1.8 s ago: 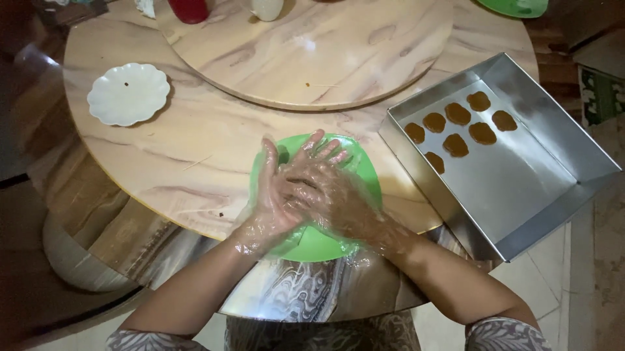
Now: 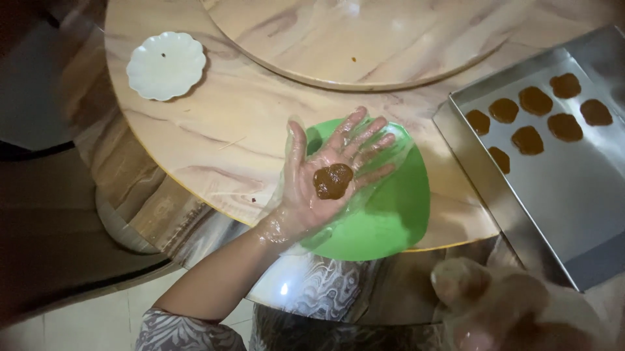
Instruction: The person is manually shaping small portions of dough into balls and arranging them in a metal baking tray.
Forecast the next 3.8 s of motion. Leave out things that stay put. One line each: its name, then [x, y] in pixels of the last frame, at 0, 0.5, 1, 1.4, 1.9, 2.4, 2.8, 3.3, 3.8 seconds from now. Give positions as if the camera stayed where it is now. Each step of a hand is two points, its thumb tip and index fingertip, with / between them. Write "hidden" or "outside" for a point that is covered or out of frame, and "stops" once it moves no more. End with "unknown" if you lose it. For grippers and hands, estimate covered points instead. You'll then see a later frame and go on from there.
brown dough piece: [333, 180] [324, 194] [341, 177] [343, 183] [347, 192] [330, 179] [334, 181] [326, 184] hidden
left hand: [291, 119]/[363, 112] [287, 126]/[359, 115] [284, 130]/[354, 114] [285, 126]/[350, 113] [316, 138]/[378, 142] [275, 132]/[348, 106] [287, 129]/[360, 113] stops

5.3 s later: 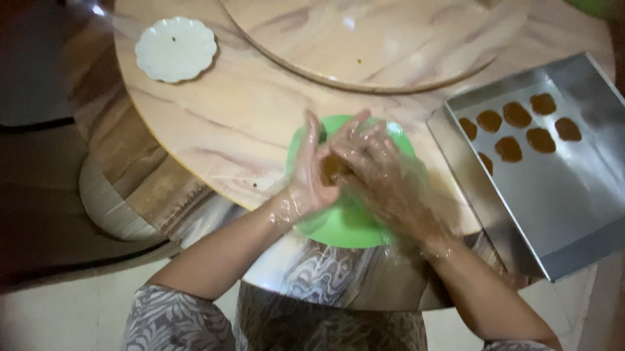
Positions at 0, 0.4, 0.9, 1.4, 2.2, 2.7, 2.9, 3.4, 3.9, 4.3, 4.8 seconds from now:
brown dough piece: [331, 170] [335, 171] [349, 157] [325, 169] [340, 176] [341, 178] [343, 181] [360, 157] [349, 160] [340, 163] [346, 179]
left hand: [306, 112]/[363, 109] [299, 115]/[357, 111] [298, 122]/[355, 110] [294, 117]/[359, 104] [304, 116]/[352, 120] [313, 118]/[349, 116] [305, 120]/[353, 120] [308, 124]/[357, 122] [304, 124]/[363, 119] [301, 120]/[349, 102] [306, 122]/[359, 113]
right hand: [339, 181]/[333, 149] [336, 182]/[346, 164] [349, 159]/[351, 157] [339, 181]/[330, 167] [329, 188]/[337, 163] [334, 199]/[337, 166] [336, 193]/[338, 164] [336, 166]/[348, 149] [347, 166]/[345, 155] [345, 168]/[346, 145] [327, 194]/[334, 167]

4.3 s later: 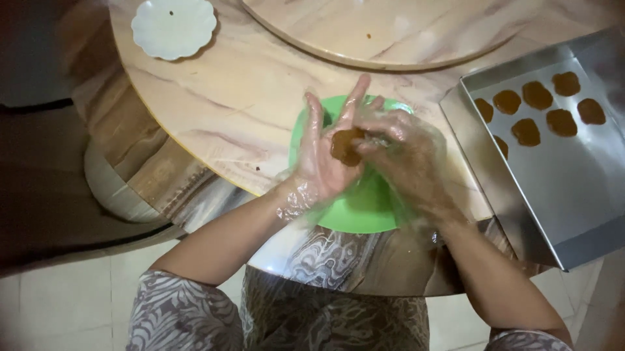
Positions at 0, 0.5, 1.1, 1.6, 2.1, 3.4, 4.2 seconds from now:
brown dough piece: [347, 146] [352, 163] [367, 153] [376, 130] [384, 129] [388, 121] hidden
left hand: [305, 101]/[357, 81] [310, 103]/[367, 93] [323, 114]/[382, 106] [338, 106]/[383, 108] [375, 123]/[376, 121] [361, 104]/[384, 111] [327, 100]/[397, 108]
right hand: [352, 151]/[354, 127] [332, 178]/[340, 151] [352, 143]/[359, 135] [377, 116]/[369, 107] [379, 117]/[387, 104] [393, 114]/[398, 104] [375, 147]/[374, 142]

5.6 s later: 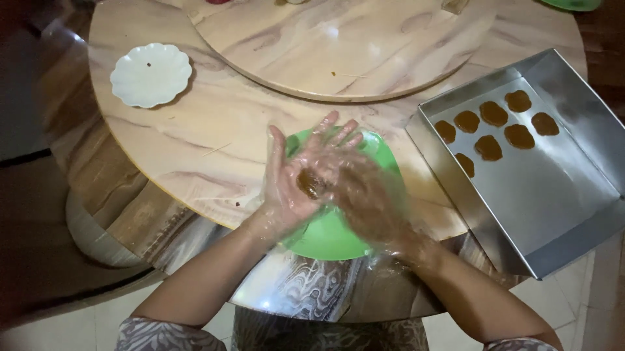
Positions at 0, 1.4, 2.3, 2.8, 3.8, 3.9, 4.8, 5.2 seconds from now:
brown dough piece: [311, 182] hidden [336, 162] [330, 166] [318, 173] [322, 180] [333, 191] [331, 198]
left hand: [264, 132]/[332, 113] [272, 136]/[337, 117] [289, 141]/[343, 128] [289, 133]/[353, 126] [286, 136]/[344, 128] [294, 137]/[346, 137] [302, 142]/[363, 149] [301, 141]/[350, 144]
right hand: [313, 200]/[312, 175] [297, 216]/[307, 170] [326, 174]/[334, 158] [296, 216]/[296, 181] [385, 147]/[395, 117] [342, 169]/[348, 141] [312, 204]/[321, 185] [314, 213]/[321, 196]

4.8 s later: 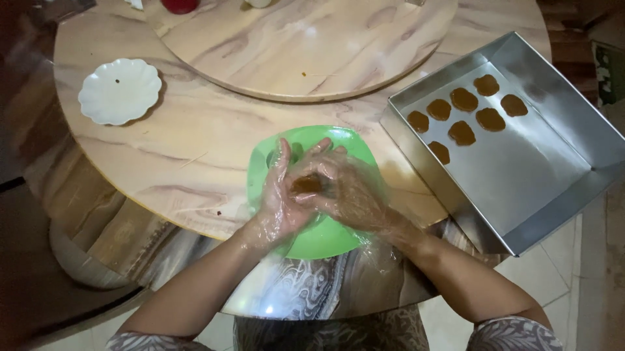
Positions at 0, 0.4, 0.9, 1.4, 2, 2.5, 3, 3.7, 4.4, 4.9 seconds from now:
brown dough piece: [307, 185] [307, 193] [306, 196] [308, 197] [287, 157] [292, 164] [288, 168] hidden hidden hidden
left hand: [272, 141]/[333, 142] [272, 140]/[322, 138] [276, 143]/[323, 134] [277, 142]/[324, 133] [248, 133]/[306, 122] [239, 135]/[301, 116] [237, 133]/[299, 116] [235, 135]/[299, 112] [236, 126]/[299, 105] [228, 127]/[294, 101]
right hand: [286, 200]/[294, 181] [289, 209]/[295, 191] [295, 199]/[295, 192] [295, 200]/[290, 188] [281, 195]/[279, 174] [305, 171]/[306, 130] [288, 176]/[283, 142] [280, 235]/[269, 181] [279, 247]/[261, 177] [287, 251]/[290, 182]

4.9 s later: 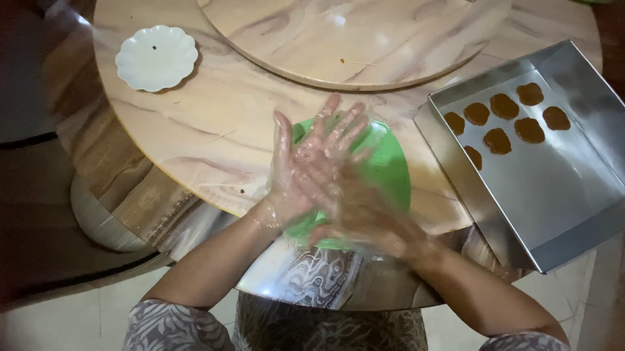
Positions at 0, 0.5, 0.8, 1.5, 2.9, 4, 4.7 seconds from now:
brown dough piece: hidden [322, 179] [327, 181] [342, 170] [339, 172] [385, 138] [534, 175]
left hand: [267, 115]/[335, 95] [290, 121]/[345, 115] [304, 116]/[349, 115] [303, 120]/[346, 123] [303, 127]/[343, 113] [230, 91]/[291, 70] [255, 93]/[312, 80]
right hand: [312, 247]/[321, 177] [333, 179]/[332, 143] [322, 186]/[332, 166] [342, 164]/[344, 158] [324, 175]/[335, 151] [399, 131]/[400, 126] [532, 166]/[529, 161]

